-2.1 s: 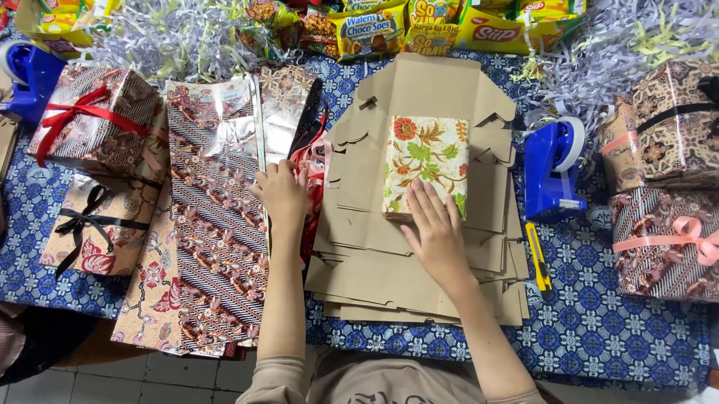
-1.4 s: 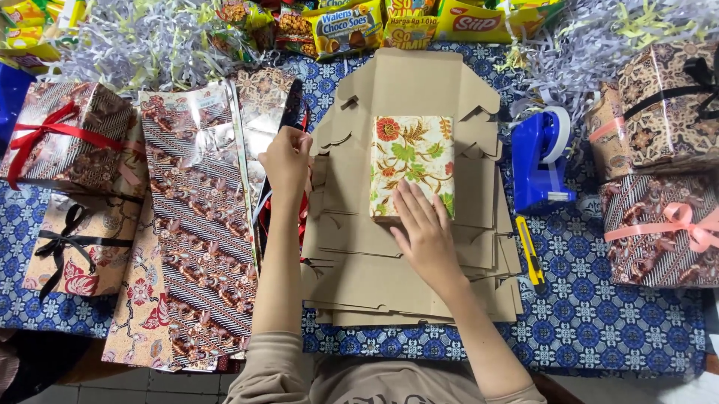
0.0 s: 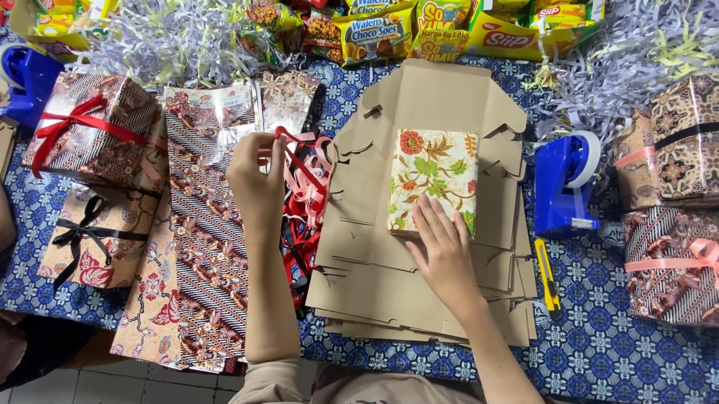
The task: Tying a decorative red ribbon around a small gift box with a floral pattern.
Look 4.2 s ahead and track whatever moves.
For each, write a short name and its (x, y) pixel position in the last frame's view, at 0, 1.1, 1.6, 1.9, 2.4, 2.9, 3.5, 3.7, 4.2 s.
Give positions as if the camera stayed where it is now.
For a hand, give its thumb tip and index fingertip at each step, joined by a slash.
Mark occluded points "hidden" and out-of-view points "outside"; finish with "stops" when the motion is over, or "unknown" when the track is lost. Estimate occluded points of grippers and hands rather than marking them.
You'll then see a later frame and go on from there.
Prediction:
red satin ribbon: (301, 164) (414, 171) (460, 163) (466, 162) (471, 152) (445, 151) (444, 159) (438, 176) (436, 183)
left hand: (282, 138)/(280, 141) (468, 149)/(474, 129) (452, 165)/(448, 159) (431, 162)/(430, 157) (334, 143)/(330, 136) (262, 131)/(260, 127) (242, 139)/(237, 131) (285, 159)/(283, 138) (373, 176)/(369, 151)
right hand: (404, 243)/(411, 207) (451, 175)/(451, 169) (494, 160)/(495, 166) (529, 158)/(528, 160) (626, 162)/(632, 160) (631, 171)/(635, 163) (662, 173)/(672, 172) (637, 191)/(634, 173) (519, 174)/(516, 162)

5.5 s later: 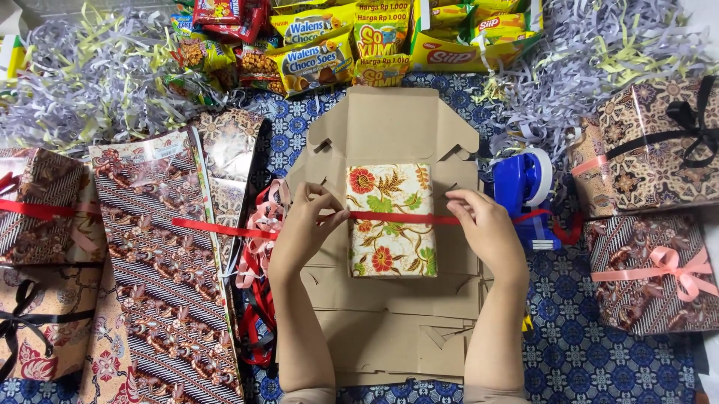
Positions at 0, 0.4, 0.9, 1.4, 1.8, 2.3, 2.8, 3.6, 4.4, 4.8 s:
small floral gift box: (391, 220) (393, 219) (401, 206) (483, 146) (410, 215) (394, 219) stops
red satin ribbon: (391, 218) (393, 222) (398, 220) (390, 219) (352, 214) (345, 217) (343, 218) (446, 216) (454, 228) (439, 238)
left hand: (347, 213)/(341, 213) (352, 214)/(348, 217) (353, 211)/(348, 216) (343, 220)/(339, 229) (343, 216)/(345, 219) (344, 217)/(347, 222) (345, 215)/(346, 228) (340, 212)/(342, 209) (354, 222)/(358, 221) (371, 216)/(375, 183)
right hand: (450, 204)/(445, 198) (412, 200)/(432, 195) (426, 204)/(455, 158) (516, 169)/(548, 155) (436, 197)/(444, 178) (445, 194)/(446, 191) (447, 218)/(452, 212) (487, 216)/(491, 209) (464, 247)/(458, 238) (464, 214)/(433, 204)

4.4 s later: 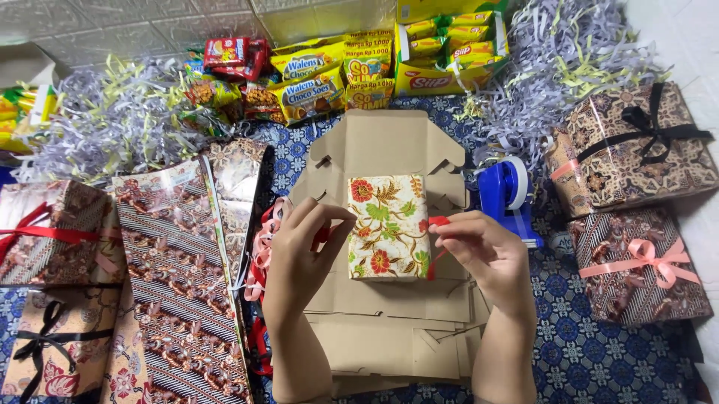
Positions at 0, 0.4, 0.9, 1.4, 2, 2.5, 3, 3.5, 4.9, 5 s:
red satin ribbon: (436, 223) (420, 229) (424, 218) (420, 182) (413, 191) (405, 194) (386, 205) (401, 216) (385, 220) (385, 220)
left hand: (348, 221)/(351, 220) (361, 213)/(362, 183) (382, 178)/(402, 147) (404, 151)/(420, 101) (369, 132)/(397, 110) (393, 185)/(394, 210) (353, 161)/(382, 168) (394, 206)/(397, 205) (306, 258)/(327, 274) (313, 266)/(334, 282)
right hand: (446, 240)/(440, 233) (441, 208)/(413, 199) (426, 193)/(418, 171) (401, 183)/(404, 172) (409, 178)/(405, 165) (401, 180)/(402, 160) (395, 236)/(397, 214) (378, 220)/(387, 191) (453, 164)/(451, 153) (448, 161)/(445, 150)

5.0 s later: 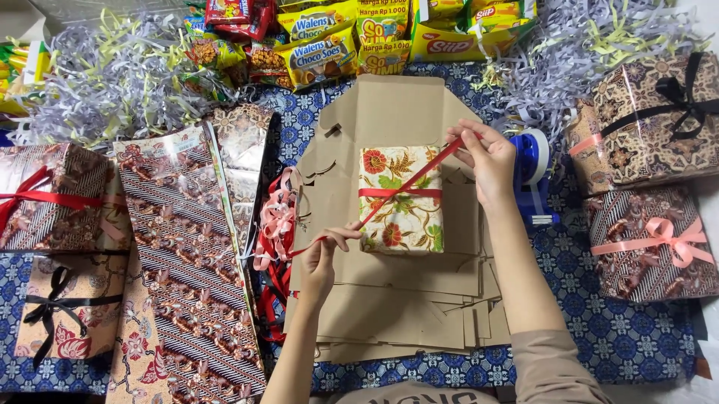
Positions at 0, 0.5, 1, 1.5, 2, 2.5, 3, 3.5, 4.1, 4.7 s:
left hand: (325, 237)/(346, 254) (378, 270)/(379, 279) (339, 291)/(377, 253) (361, 268)/(378, 249) (376, 277)/(378, 252) (357, 327)/(375, 274) (391, 215)/(374, 202) (376, 206)/(371, 203) (389, 211)/(393, 198) (384, 218)/(391, 194)
right hand: (465, 132)/(461, 120) (445, 126)/(440, 115) (451, 137)/(449, 122) (415, 182)/(412, 181) (406, 180)/(414, 178) (405, 178)/(412, 178) (407, 181)/(413, 182) (404, 182)/(412, 181) (399, 182)/(402, 183) (395, 185)/(400, 187)

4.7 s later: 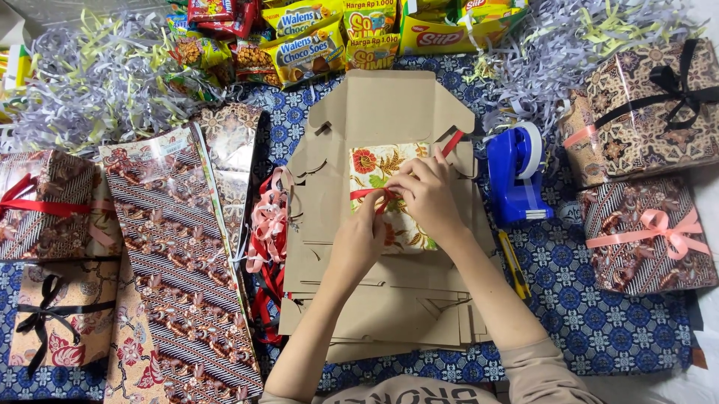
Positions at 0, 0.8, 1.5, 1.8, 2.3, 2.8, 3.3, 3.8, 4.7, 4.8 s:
left hand: (377, 220)/(383, 194) (379, 225)/(381, 212) (386, 224)/(385, 214) (383, 225)/(379, 215) (371, 229)/(365, 229) (366, 233)/(379, 221) (386, 246)/(376, 232) (380, 244)/(370, 248) (384, 218)/(374, 218) (386, 223)/(374, 221)
right hand: (387, 185)/(392, 186) (389, 178)/(394, 179) (391, 170)/(394, 175) stops

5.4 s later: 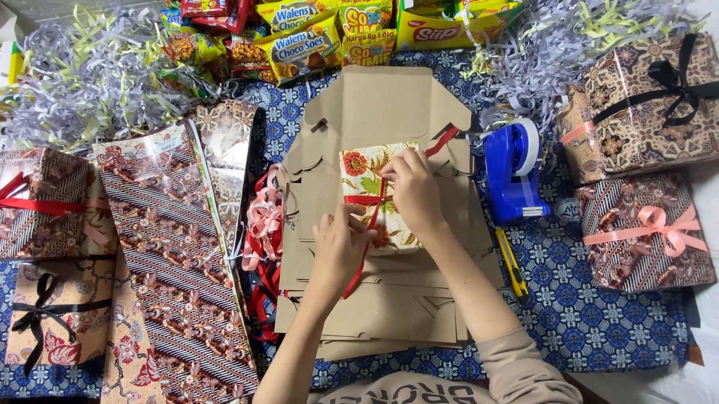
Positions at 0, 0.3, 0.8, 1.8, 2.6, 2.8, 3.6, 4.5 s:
red satin ribbon: (380, 201) (380, 200) (380, 197) (380, 181) (367, 178) (365, 177) (377, 184) (378, 182)
left hand: (377, 234)/(364, 220) (365, 242)/(362, 240) (376, 198)/(375, 193) (372, 176)/(374, 163) (363, 177)/(363, 165) (363, 178)/(363, 165) (370, 180)/(370, 167) (370, 178)/(372, 166)
right hand: (384, 171)/(387, 177) (385, 171)/(388, 177) (382, 173)/(388, 176) (389, 162)/(399, 153) (379, 185)/(369, 179) (376, 198)/(366, 192) (385, 191)/(394, 184) (383, 176)/(389, 176)

